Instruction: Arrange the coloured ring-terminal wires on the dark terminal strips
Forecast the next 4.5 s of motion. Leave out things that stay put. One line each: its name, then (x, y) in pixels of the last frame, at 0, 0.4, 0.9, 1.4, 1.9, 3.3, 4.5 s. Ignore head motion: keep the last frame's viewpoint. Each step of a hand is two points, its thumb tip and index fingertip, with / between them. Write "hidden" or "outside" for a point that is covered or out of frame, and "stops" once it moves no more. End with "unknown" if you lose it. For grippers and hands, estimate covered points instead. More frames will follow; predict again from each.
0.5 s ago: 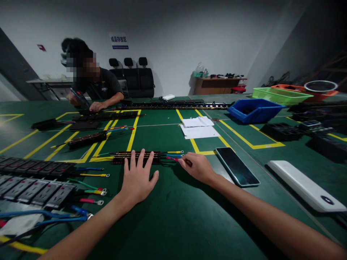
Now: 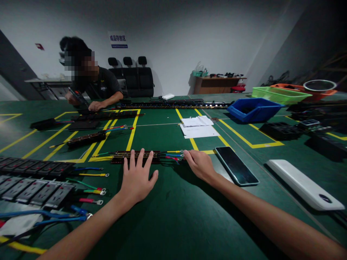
right hand: (185, 151)/(188, 163) (187, 149)/(185, 153) (186, 152)/(183, 159) (183, 160)/(180, 163) (184, 158)/(182, 157) (183, 156)/(180, 150) (181, 155)/(179, 152)

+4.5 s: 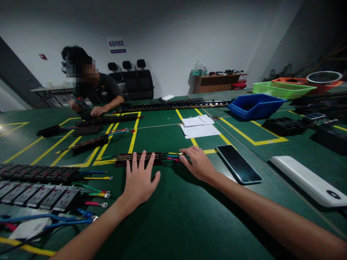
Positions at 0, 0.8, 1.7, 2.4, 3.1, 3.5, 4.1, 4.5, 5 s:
right hand: (182, 156)/(180, 153) (182, 157)/(183, 162) (181, 158)/(183, 157) (181, 157)/(183, 162) (182, 156)/(182, 157) (182, 156)/(182, 156) (183, 154)/(186, 160) (183, 156)/(190, 167) (181, 160)/(185, 166)

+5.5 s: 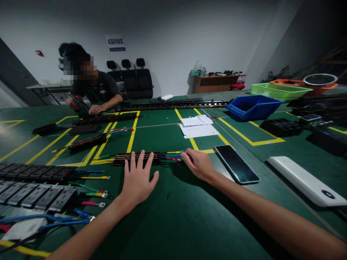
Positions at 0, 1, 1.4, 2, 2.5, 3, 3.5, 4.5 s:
right hand: (182, 154)/(185, 161) (184, 153)/(183, 148) (182, 160)/(176, 152) (185, 157)/(193, 166) (184, 152)/(182, 152) (185, 154)/(183, 157) stops

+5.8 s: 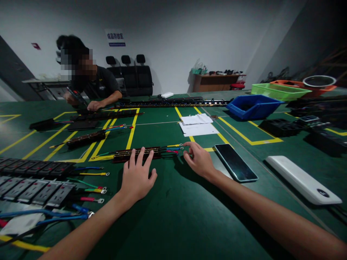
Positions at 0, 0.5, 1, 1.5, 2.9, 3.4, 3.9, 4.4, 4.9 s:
right hand: (185, 152)/(182, 146) (183, 156)/(180, 156) (183, 152)/(181, 145) (183, 152)/(181, 151) (181, 156)/(179, 157) (184, 152)/(181, 146) (186, 152)/(184, 144) (188, 146)/(186, 146) (187, 145)/(186, 147)

